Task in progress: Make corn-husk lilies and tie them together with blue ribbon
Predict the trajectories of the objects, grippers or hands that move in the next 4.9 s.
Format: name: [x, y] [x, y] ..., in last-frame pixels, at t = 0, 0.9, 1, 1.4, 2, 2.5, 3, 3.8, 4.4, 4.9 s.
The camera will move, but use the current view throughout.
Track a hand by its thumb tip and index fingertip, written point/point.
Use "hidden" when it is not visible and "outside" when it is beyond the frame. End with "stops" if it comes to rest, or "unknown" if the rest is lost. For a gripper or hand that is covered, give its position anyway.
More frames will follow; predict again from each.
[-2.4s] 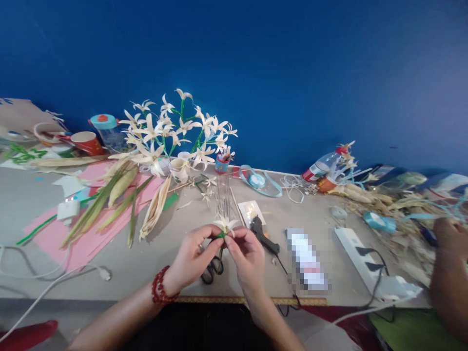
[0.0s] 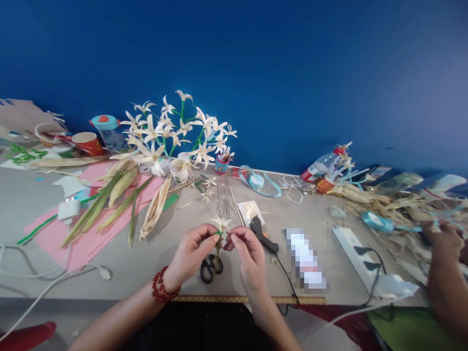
white corn-husk lily on a thin stem: [222, 226] [217, 224] [217, 224] [217, 225] [213, 223] [195, 218] [214, 225] [209, 218] [206, 213] [203, 211]
green floral tape: [219, 234] [215, 232] [215, 232] [214, 234] [211, 231] [193, 224] [211, 233] [205, 224] [202, 220] [199, 219]
left hand: [219, 234]/[220, 243] [215, 235]/[216, 238] [215, 235]/[216, 238] [215, 237]/[215, 239] [212, 232]/[211, 234] [194, 226]/[194, 228] [212, 236]/[212, 238] [207, 226]/[211, 228] [205, 222]/[208, 225] [201, 220]/[203, 222]
right hand: [234, 235]/[229, 235] [222, 238]/[222, 244] [221, 239]/[221, 244] [221, 240]/[220, 245] [225, 236]/[223, 243] [227, 257]/[225, 256] [210, 271]/[210, 264] [214, 278]/[211, 274] [242, 236]/[238, 226] [240, 229]/[238, 230]

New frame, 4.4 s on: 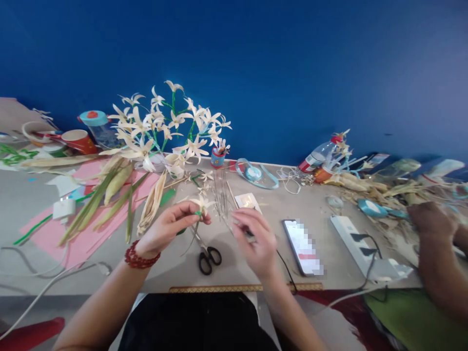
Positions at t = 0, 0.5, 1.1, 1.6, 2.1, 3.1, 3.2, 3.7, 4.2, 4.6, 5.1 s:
white corn-husk lily on a thin stem: [201, 206] [198, 204] [205, 212] [192, 204] [199, 205] [211, 214] [212, 214] [214, 215] [214, 215] [205, 211] [206, 213]
green floral tape: [197, 214] [194, 212] [184, 238] [175, 231] [195, 214] [207, 222] [208, 223] [194, 243] [193, 243] [186, 237] [188, 242]
left hand: [201, 215]/[204, 218] [196, 213]/[198, 215] [201, 221]/[201, 225] [190, 212]/[193, 215] [197, 216]/[201, 217] [208, 224]/[212, 230] [210, 224]/[212, 230] [211, 225]/[210, 225] [209, 224]/[210, 225] [201, 221]/[200, 221] [203, 223]/[204, 225]
right hand: [238, 228]/[233, 218] [236, 221]/[234, 222] [213, 220]/[213, 219] [265, 208]/[264, 222] [240, 216]/[243, 219] [238, 207]/[239, 231] [234, 209]/[234, 228] [226, 216]/[219, 223] [232, 213]/[224, 232] [247, 212]/[223, 232] [225, 235]/[213, 229]

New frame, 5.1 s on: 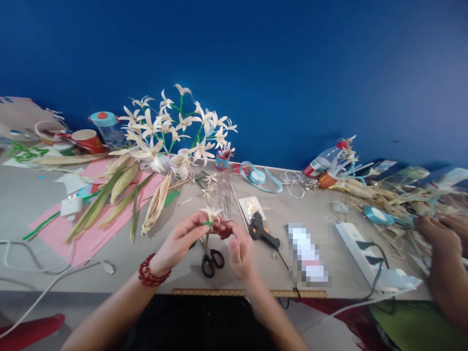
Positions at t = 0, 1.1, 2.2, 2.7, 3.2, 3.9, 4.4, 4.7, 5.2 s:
white corn-husk lily on a thin stem: [211, 215] [197, 203] [204, 207] [204, 205] [206, 210] stops
green floral tape: [193, 244] [185, 229] [190, 232] [202, 212] [203, 217] [207, 218] [206, 218] [200, 234] hidden
left hand: [209, 225]/[209, 227] [196, 212]/[195, 212] [203, 217]/[202, 218] [203, 214]/[206, 216] [204, 218]/[208, 218] stops
right hand: [230, 238]/[218, 231] [355, 266]/[346, 255] [230, 220]/[228, 230] unknown

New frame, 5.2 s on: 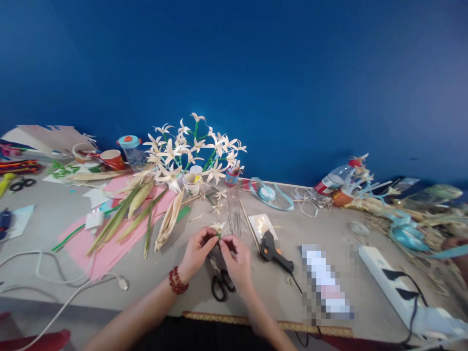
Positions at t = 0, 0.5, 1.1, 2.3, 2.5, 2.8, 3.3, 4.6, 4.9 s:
green floral tape: hidden hidden hidden [210, 258] [210, 257] [218, 244] hidden [227, 247] hidden
right hand: [222, 242]/[219, 243] [223, 241]/[221, 243] [221, 243]/[220, 246] [225, 246]/[219, 243] [223, 250]/[218, 242] [217, 250]/[218, 242] [221, 243]/[219, 247] stops

